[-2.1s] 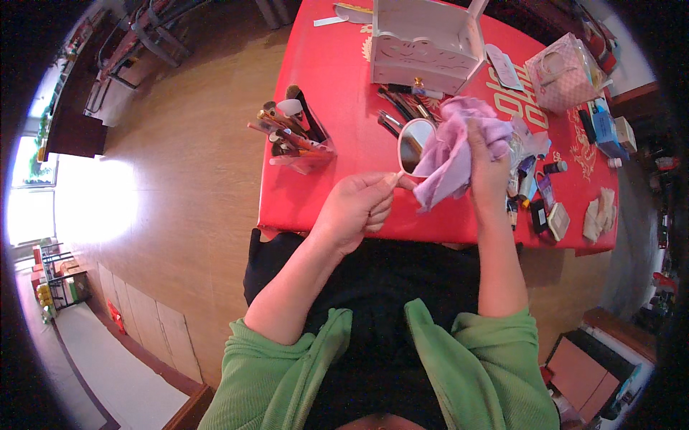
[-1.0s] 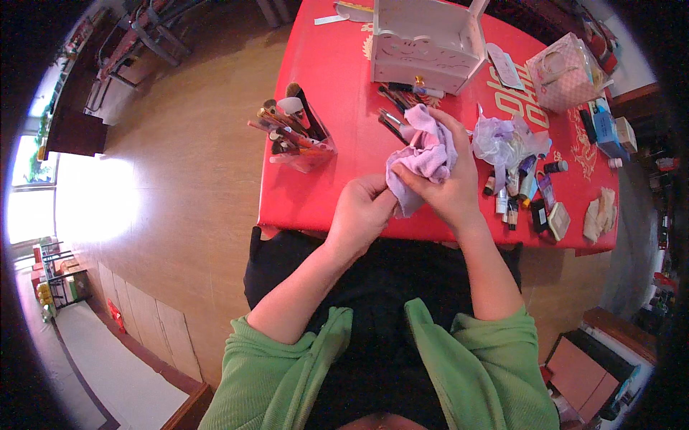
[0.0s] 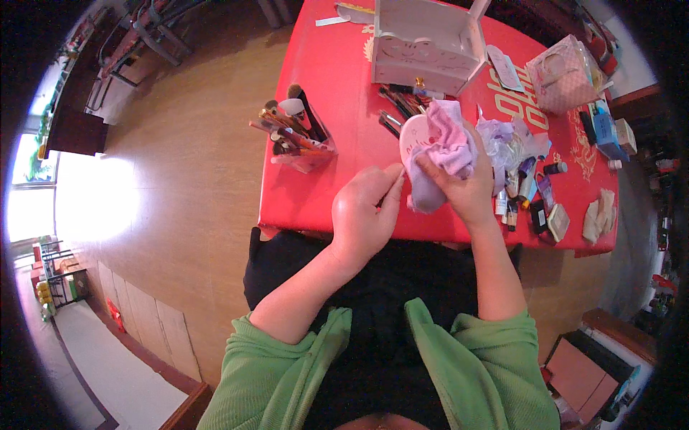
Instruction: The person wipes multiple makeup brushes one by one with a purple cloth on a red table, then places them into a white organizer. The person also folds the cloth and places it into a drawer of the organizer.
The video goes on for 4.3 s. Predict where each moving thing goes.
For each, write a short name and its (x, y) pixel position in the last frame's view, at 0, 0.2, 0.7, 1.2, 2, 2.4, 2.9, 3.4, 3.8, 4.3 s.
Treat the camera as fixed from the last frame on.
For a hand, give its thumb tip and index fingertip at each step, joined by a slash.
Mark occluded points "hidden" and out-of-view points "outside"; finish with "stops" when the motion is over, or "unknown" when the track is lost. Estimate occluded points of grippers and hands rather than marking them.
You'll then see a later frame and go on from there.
purple cloth: (444, 148) (459, 146) (465, 149) (457, 151) (476, 151) (466, 156) (458, 158) (432, 166) (433, 172) (427, 173)
pink heart-shaped hand mirror: (417, 140) (426, 145) (408, 162) (289, 88) (295, 106) stops
black makeup brush with brown bristles: (390, 127) (390, 127) (390, 127) (390, 127) (390, 127) (390, 127) (386, 138) (411, 137) (433, 151) (433, 144)
left hand: (400, 182)/(403, 171) (412, 186)/(414, 176) (390, 169)/(381, 160) (279, 112)/(267, 108) (281, 123)/(272, 113) (414, 168)/(413, 154) (391, 170)/(388, 161) (405, 165)/(409, 163) (417, 179)/(421, 173) (414, 180)/(418, 164)
right hand: (424, 152)/(444, 121) (449, 137)/(457, 127) (464, 140)/(472, 123) (459, 139)/(459, 125) (486, 133)/(479, 120) (476, 140)/(475, 129) (463, 142)/(462, 131) (426, 159)/(427, 138) (427, 149)/(427, 146) (421, 154)/(424, 141)

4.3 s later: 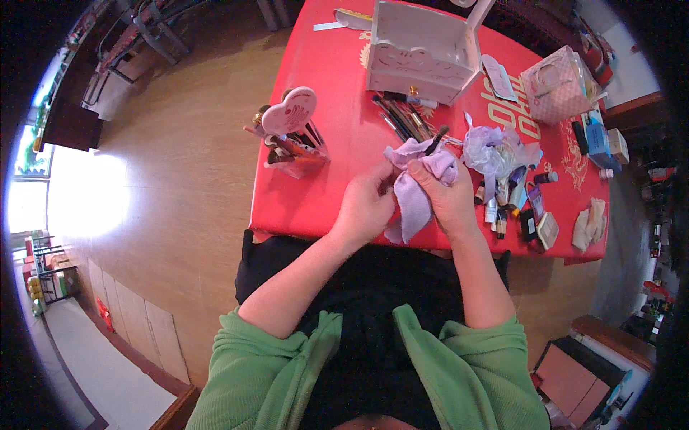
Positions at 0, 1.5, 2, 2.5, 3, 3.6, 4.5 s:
purple cloth: (418, 181) (435, 172) (417, 181) (442, 166) (416, 185) (401, 215) (416, 208)
black makeup brush with brown bristles: (424, 154) (431, 164) (428, 150) (434, 170) (426, 156) (386, 160) (403, 169)
left hand: (405, 188)/(409, 171) (406, 196)/(406, 189) (407, 192)/(410, 183) (414, 200)/(414, 196) (387, 168)/(389, 163) (381, 148)/(386, 147) (402, 171)/(398, 167)
right hand: (413, 163)/(416, 149) (428, 150)/(431, 148) (409, 168)/(415, 153) (439, 144)/(439, 146) (406, 172)/(418, 151) (387, 207)/(394, 193) (402, 203)/(410, 181)

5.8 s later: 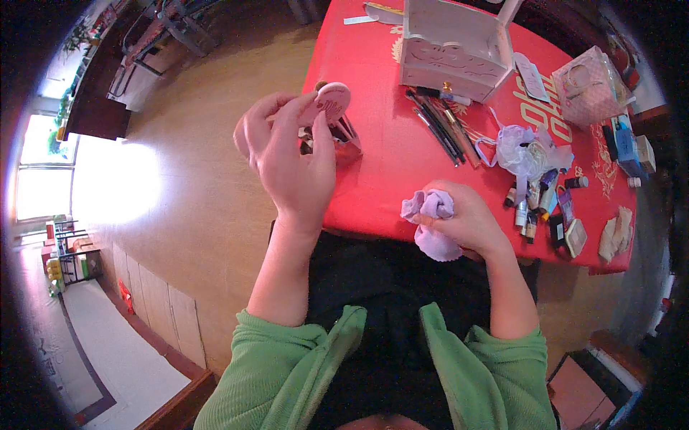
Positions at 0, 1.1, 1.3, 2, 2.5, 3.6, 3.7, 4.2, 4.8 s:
purple cloth: (433, 219) (434, 237) (448, 216) (459, 172) (446, 171) (461, 170) (479, 161) (440, 182) (440, 176)
black makeup brush with silver ferrule: (435, 137) (411, 132) (415, 126) (464, 152) (458, 142) (461, 171) (462, 173) (461, 144) (460, 144)
left hand: (319, 120)/(312, 103) (403, 156)/(397, 146) (408, 156)/(401, 149) (436, 193)/(442, 189) (428, 187)/(435, 176) (434, 195)/(438, 190) (441, 197)/(441, 199) (431, 185)/(429, 178) (429, 188)/(426, 184)
right hand: (416, 222)/(425, 204) (421, 247)/(424, 224) (431, 215)/(436, 196) (453, 151)/(458, 146) (433, 166)/(443, 145) (458, 152)/(462, 140) (481, 135)/(482, 131) (436, 164)/(439, 154) (433, 164)/(438, 149)

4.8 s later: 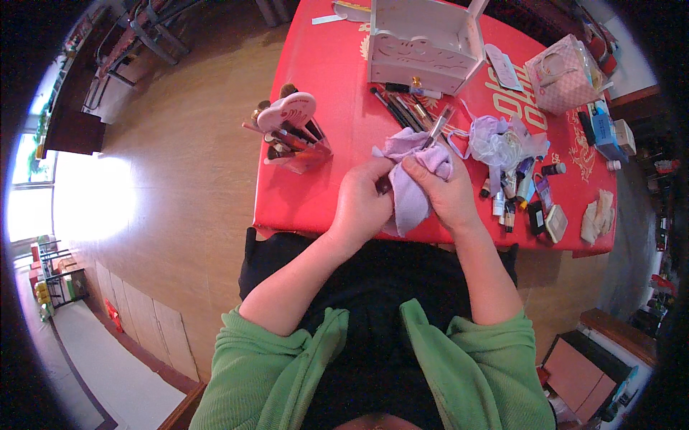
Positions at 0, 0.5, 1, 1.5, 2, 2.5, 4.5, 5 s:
purple cloth: (412, 172) (421, 175) (411, 196) (437, 206) (412, 214) (405, 219) (401, 198) (423, 170)
black makeup brush with silver ferrule: (432, 138) (433, 132) (406, 162) (404, 161) (315, 129) (302, 124) hidden hidden
long black fluffy-tipped brush: (389, 110) (389, 110) (389, 110) (389, 110) (389, 110) (389, 110) (382, 128) (435, 133)
left hand: (402, 185)/(399, 180) (411, 184)/(417, 188) (405, 150)/(405, 156) (395, 138)/(399, 144) (301, 125)/(289, 120) (296, 121)/(285, 114) (390, 156)/(395, 157) (411, 176)/(418, 173)
right hand: (404, 160)/(409, 145) (423, 154)/(420, 138) (402, 193)/(410, 171) (426, 204)/(422, 188) (403, 221)/(405, 198) (392, 226)/(397, 206) (396, 199)/(396, 169) (418, 164)/(421, 137)

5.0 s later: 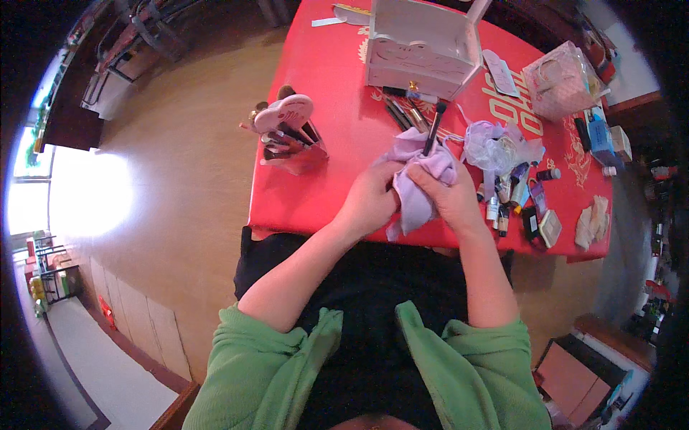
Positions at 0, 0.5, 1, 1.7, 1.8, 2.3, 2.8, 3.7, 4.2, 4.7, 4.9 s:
purple cloth: (418, 174) (443, 159) (416, 166) (424, 171) (419, 170) (455, 155) (414, 170) (432, 162) (419, 169) (400, 200) (391, 211)
long black fluffy-tipped brush: (431, 138) (435, 159) (432, 145) (438, 146) (433, 145) (445, 164) (437, 139) (446, 143) (433, 136) (396, 152) (349, 124)
left hand: (406, 180)/(413, 176) (410, 194)/(414, 187) (401, 182)/(399, 170) (408, 189)/(411, 187) (403, 187)/(406, 182) (417, 201)/(414, 204) (401, 181)/(399, 171) (405, 196)/(404, 193) (395, 179)/(397, 179) (396, 152)/(392, 146) (343, 122)/(340, 113)
right hand: (413, 167)/(417, 142) (438, 138)/(438, 141) (407, 159)/(417, 143) (419, 154)/(419, 147) (410, 164)/(414, 149) (455, 136)/(449, 135) (403, 166)/(414, 147) (427, 148)/(433, 139) (409, 166)/(422, 142) (395, 200)/(401, 173) (390, 214)/(395, 188)

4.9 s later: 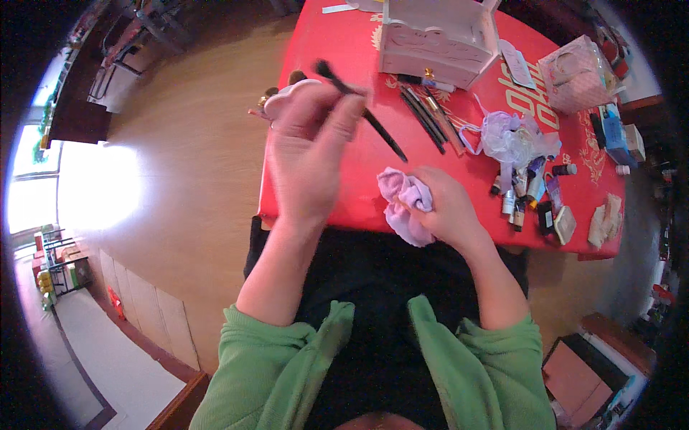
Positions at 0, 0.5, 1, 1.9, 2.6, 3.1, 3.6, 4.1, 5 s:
purple cloth: (406, 202) (401, 201) (398, 202) (429, 187) (424, 181) (453, 150) (462, 150) (450, 158) (428, 165)
long black fluffy-tipped brush: (363, 111) (289, 103) (305, 112) stops
thin black makeup pencil: (422, 121) (422, 121) (422, 121) (422, 121) (401, 124) (424, 121) (442, 161) (455, 136) (442, 134)
left hand: (357, 108)/(354, 99) (277, 98)/(274, 96) (299, 107)/(284, 97) (402, 151)/(406, 146) (399, 143)/(405, 143) (420, 150)/(424, 160) (428, 180)/(431, 182) (419, 182)/(424, 175) (412, 176)/(413, 169)
right hand: (404, 205)/(409, 178) (399, 209)/(404, 177) (398, 211)/(403, 180) (435, 177)/(438, 151) (421, 178)/(425, 149) (443, 150)/(452, 131) (458, 129)/(458, 133) (441, 140)/(443, 136) (417, 153)/(426, 139)

